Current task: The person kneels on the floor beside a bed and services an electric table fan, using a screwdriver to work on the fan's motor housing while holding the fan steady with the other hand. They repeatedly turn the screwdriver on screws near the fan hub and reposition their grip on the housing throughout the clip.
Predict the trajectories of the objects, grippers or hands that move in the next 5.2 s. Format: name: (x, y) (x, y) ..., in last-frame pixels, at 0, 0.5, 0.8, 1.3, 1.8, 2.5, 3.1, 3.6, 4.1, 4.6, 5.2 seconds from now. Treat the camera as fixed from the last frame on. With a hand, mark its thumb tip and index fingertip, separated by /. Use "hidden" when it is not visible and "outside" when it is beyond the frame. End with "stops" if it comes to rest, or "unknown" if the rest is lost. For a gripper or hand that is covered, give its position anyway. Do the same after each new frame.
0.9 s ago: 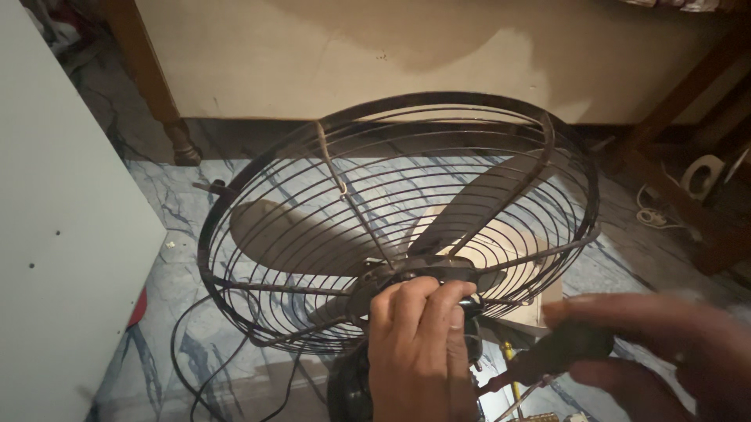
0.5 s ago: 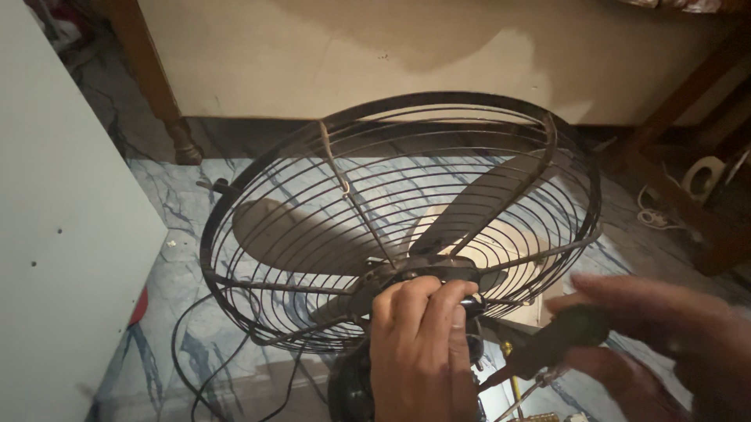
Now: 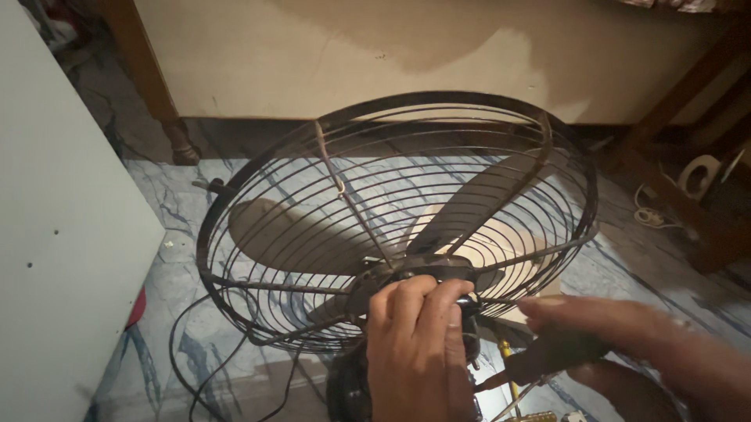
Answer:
screwdriver with dark green handle: (540, 359) (533, 350) (540, 349) (542, 352) (540, 357) (532, 356) (539, 371) (546, 353) (532, 354) (541, 347) (587, 380)
right hand: (575, 371)/(551, 310) (582, 370)/(570, 314) (578, 346)/(575, 299) (594, 358)/(583, 309) (589, 376)/(580, 318) (559, 377)/(544, 316) (565, 377)/(557, 325) (592, 376)/(596, 312) (561, 370)/(558, 313) (560, 359)/(562, 303) (539, 371)/(543, 363)

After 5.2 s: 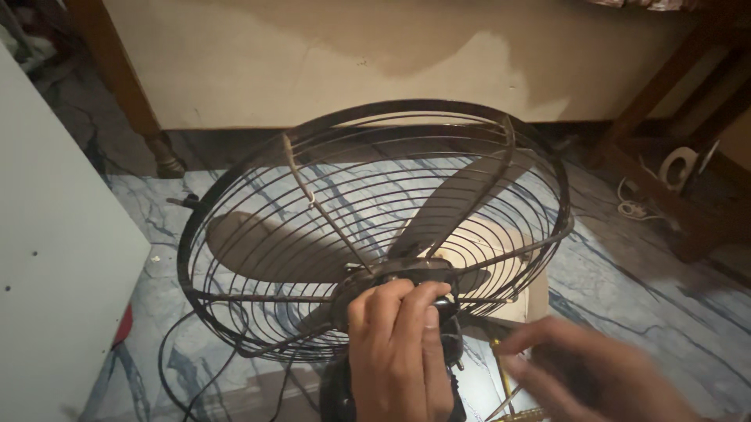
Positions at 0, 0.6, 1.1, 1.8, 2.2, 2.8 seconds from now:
screwdriver with dark green handle: (563, 373) (511, 377) (529, 389) (559, 408) (548, 382) (521, 414)
left hand: (430, 311)/(440, 284) (430, 312)/(441, 286) (414, 319)/(423, 285) (435, 323)/(443, 291) (476, 306)/(468, 285) (485, 304)/(480, 289)
right hand: (518, 366)/(522, 358) (474, 392)/(477, 401) (455, 383)/(465, 402) (520, 344)/(520, 331) (613, 336)/(571, 352) outside/(524, 407)

